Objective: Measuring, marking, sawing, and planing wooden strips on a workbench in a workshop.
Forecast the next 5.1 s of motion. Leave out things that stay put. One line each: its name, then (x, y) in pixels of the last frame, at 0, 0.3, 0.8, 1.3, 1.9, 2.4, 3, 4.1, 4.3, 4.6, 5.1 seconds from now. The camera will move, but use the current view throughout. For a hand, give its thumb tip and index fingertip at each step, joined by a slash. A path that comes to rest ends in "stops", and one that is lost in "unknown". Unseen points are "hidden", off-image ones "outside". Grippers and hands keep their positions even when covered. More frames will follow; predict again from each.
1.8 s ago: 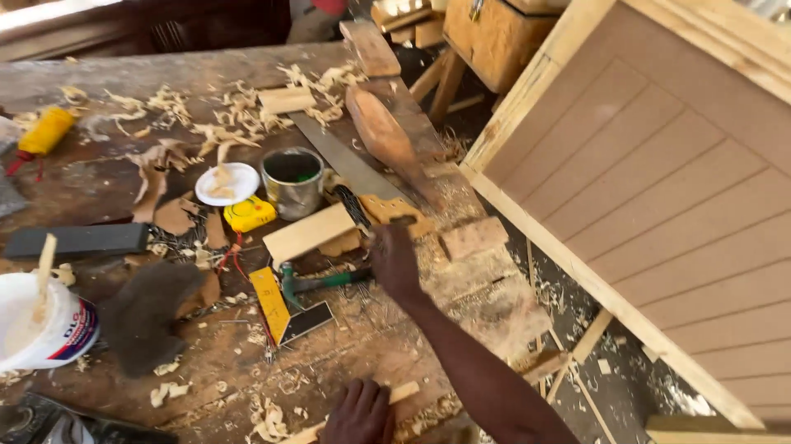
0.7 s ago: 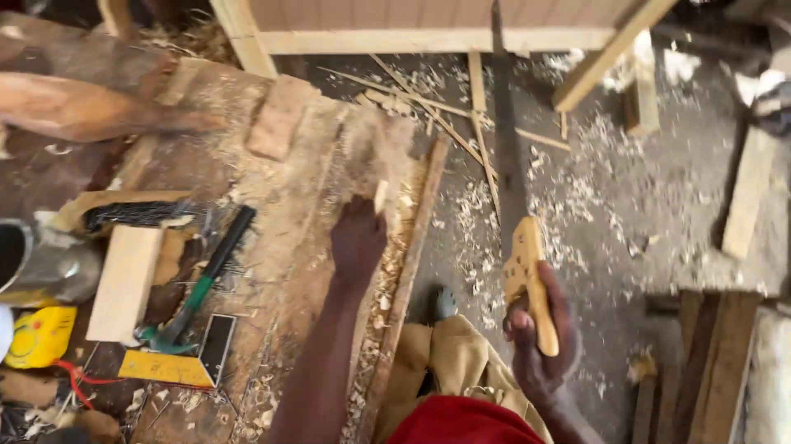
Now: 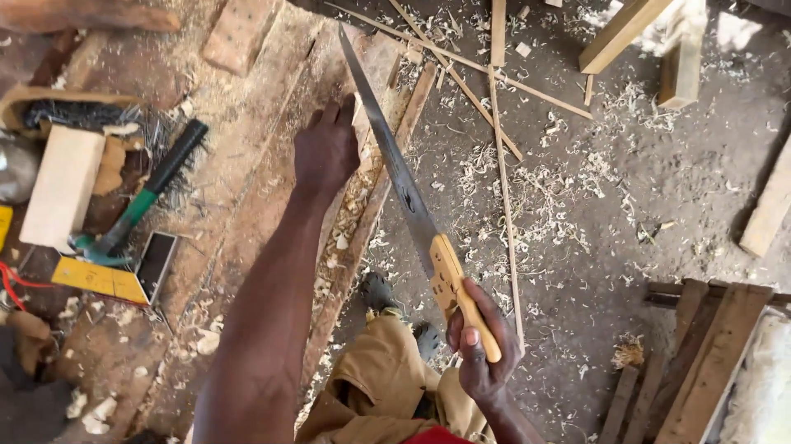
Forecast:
hand saw with wooden handle: (417, 212) (415, 236) (418, 231) (438, 236) (358, 185) (311, 147) (319, 149) (315, 136) (285, 95) (264, 71) (300, 132)
long thin pale wooden strip: (326, 234) (222, 380) (205, 429) hidden hidden hidden (175, 334) (171, 335) (173, 330) (168, 352) (172, 334)
left hand: (339, 125)/(350, 93) (341, 136)/(350, 95) (340, 126)/(347, 94) (346, 122)/(349, 103) (247, 89)/(244, 85) (215, 57)/(218, 79) (209, 36)/(225, 88) (209, 36)/(228, 92) (208, 34)/(223, 88) (216, 37)/(227, 84) (207, 35)/(225, 83)
right hand: (472, 331)/(467, 289) (473, 351)/(465, 309) (486, 336)/(472, 304) (510, 331)/(496, 302) (444, 281)/(428, 251) (406, 233)/(395, 208) (415, 232)/(400, 208) (415, 209)/(397, 189) (378, 167)/(358, 143) (351, 146)/(330, 117) (400, 201)/(382, 179)

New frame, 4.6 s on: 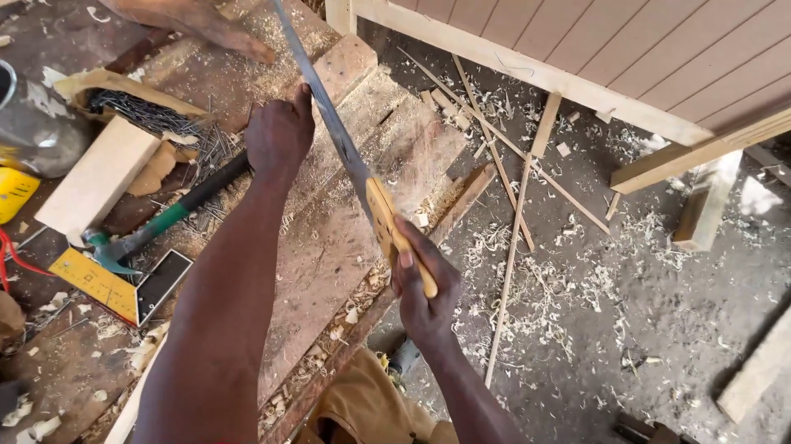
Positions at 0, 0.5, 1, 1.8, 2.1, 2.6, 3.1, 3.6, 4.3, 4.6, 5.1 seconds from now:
hand saw with wooden handle: (352, 160) (370, 232) (359, 179) (367, 235) (363, 208) (344, 173) (357, 231) (349, 194) (323, 148) (362, 235) (300, 116)
long thin pale wooden strip: (142, 388) (153, 367) (115, 430) (117, 422) (118, 428) (109, 438) (136, 397) (108, 441) (132, 401) (151, 365) (147, 372)
left hand: (309, 91)/(299, 127) (300, 84)/(298, 128) (304, 86)/(300, 130) (301, 84)/(298, 131) (304, 81)/(301, 128) (307, 86)/(302, 135) (302, 91)/(299, 134) (306, 88)/(300, 136) (303, 93)/(299, 141) (305, 91)/(303, 134) (296, 109)/(297, 134)
right hand: (411, 260)/(400, 223) (443, 334)/(431, 302) (415, 276)/(405, 245) (427, 353)/(418, 321) (431, 319)/(420, 287) (396, 277)/(394, 240) (426, 340)/(415, 307) (401, 294)/(399, 261) (370, 240)/(364, 208) (422, 344)/(416, 314) (361, 197)/(353, 167)

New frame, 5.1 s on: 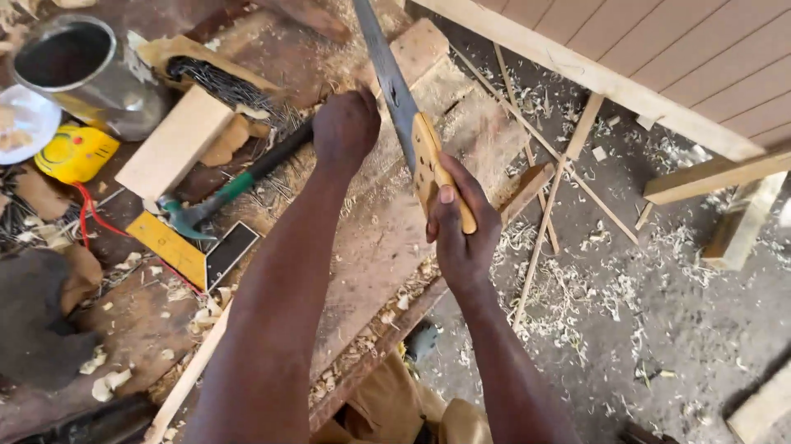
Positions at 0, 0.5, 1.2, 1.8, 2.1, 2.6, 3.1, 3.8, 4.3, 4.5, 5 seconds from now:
hand saw with wooden handle: (402, 105) (406, 146) (391, 105) (391, 107) (437, 240) (424, 175) (411, 120) (418, 160) (406, 112) (444, 233) (416, 141)
long thin pale wooden strip: (213, 339) (231, 315) (233, 314) (228, 323) (228, 320) (224, 326) (221, 330) (219, 331) (218, 339) (227, 323) (228, 322)
left hand: (370, 95)/(365, 120) (371, 88)/(368, 130) (369, 86)/(368, 129) (372, 86)/(370, 128) (367, 84)/(369, 122) (368, 80)/(369, 123) stops
right hand: (455, 191)/(444, 159) (457, 240)/(453, 212) (434, 179)/(426, 151) (434, 187)/(426, 161) (499, 368)/(487, 331) (472, 270)/(471, 251) (457, 207)/(445, 177) (473, 260)/(462, 239) (452, 196)/(441, 169) (507, 342)/(494, 317) (466, 230)/(456, 209)

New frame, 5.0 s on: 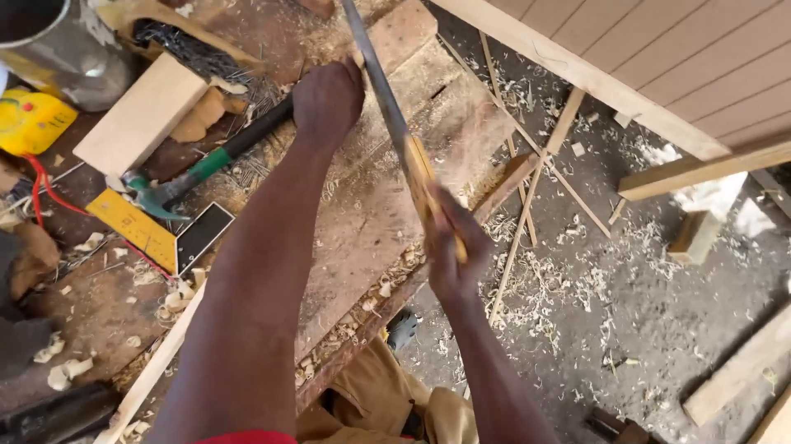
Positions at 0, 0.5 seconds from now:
hand saw with wooden handle: (394, 121) (379, 85)
right hand: (444, 216)/(434, 193) (423, 162)/(413, 130)

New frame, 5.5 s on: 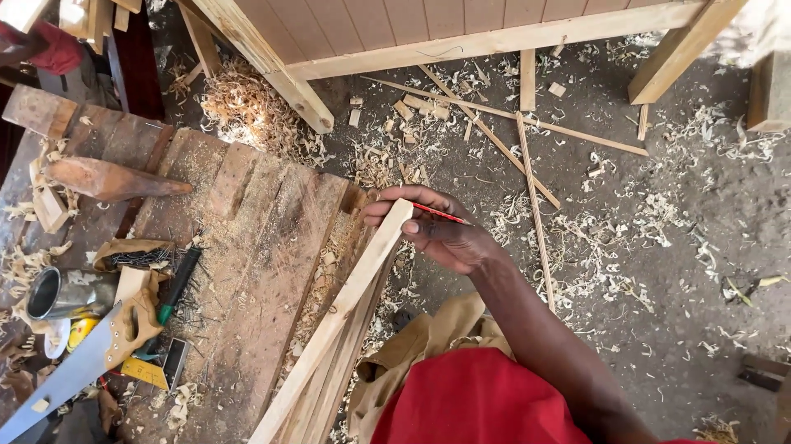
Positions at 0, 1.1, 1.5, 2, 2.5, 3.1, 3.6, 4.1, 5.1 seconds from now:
long thin pale wooden strip: (324, 333) (212, 417) (158, 434) (184, 431) (238, 344) (202, 278) (216, 275) (216, 275) (216, 263)
dark metal hand plane: hidden outside outside outside outside (273, 111) (263, 125) (277, 125) (321, 124)
red pencil: (435, 212) (290, 202) (258, 199) (230, 235) stops
left hand: (185, 430)/(189, 435) outside outside outside outside/(209, 439) (230, 213)/(224, 227) (246, 219)/(228, 230) (248, 221)/(230, 229) (243, 199)/(236, 218)
right hand: (402, 230)/(382, 191) (328, 182)/(318, 177) (226, 199)/(209, 193) (139, 431)/(93, 434) (106, 430)/(74, 424) (317, 62)/(304, 90) (300, 87)/(300, 111) (314, 81)/(311, 106) (358, 82)/(346, 108)

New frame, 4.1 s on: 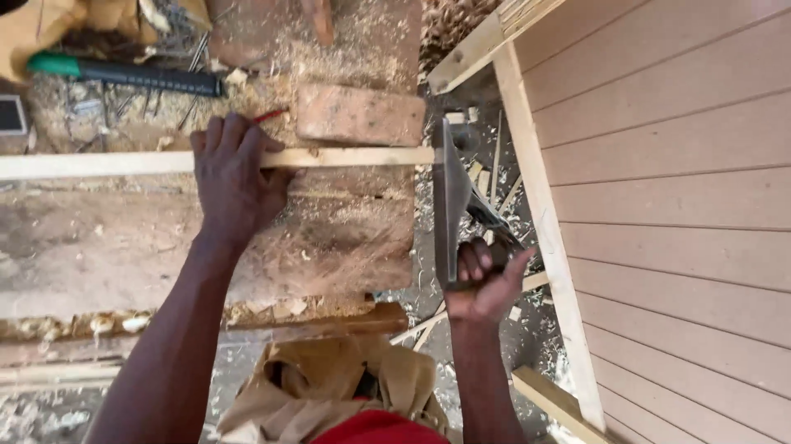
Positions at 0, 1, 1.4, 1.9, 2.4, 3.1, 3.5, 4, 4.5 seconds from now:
long thin pale wooden strip: (179, 162) (202, 182) (190, 167) (149, 158) (166, 147) (180, 151) (187, 152) (199, 156) (216, 162)
dark metal hand plane: (465, 207) (478, 274) (454, 189) (423, 165) (430, 143) (443, 143) (444, 132) (477, 145) (456, 190)
left hand: (297, 168)/(273, 155) (334, 178)/(296, 164) (328, 166)/(286, 157) (299, 147)/(272, 149) (296, 138)/(272, 144) (306, 146)/(279, 145) (315, 152)/(279, 148) (332, 166)/(283, 154) (338, 170)/(293, 164)
right hand: (536, 249)/(499, 246) (539, 303)/(503, 293) (514, 246)/(477, 214) (494, 238)/(463, 208) (483, 209)/(444, 212) (492, 203)/(463, 195) (506, 197)/(469, 192) (541, 197)/(504, 190) (512, 270)/(450, 252)

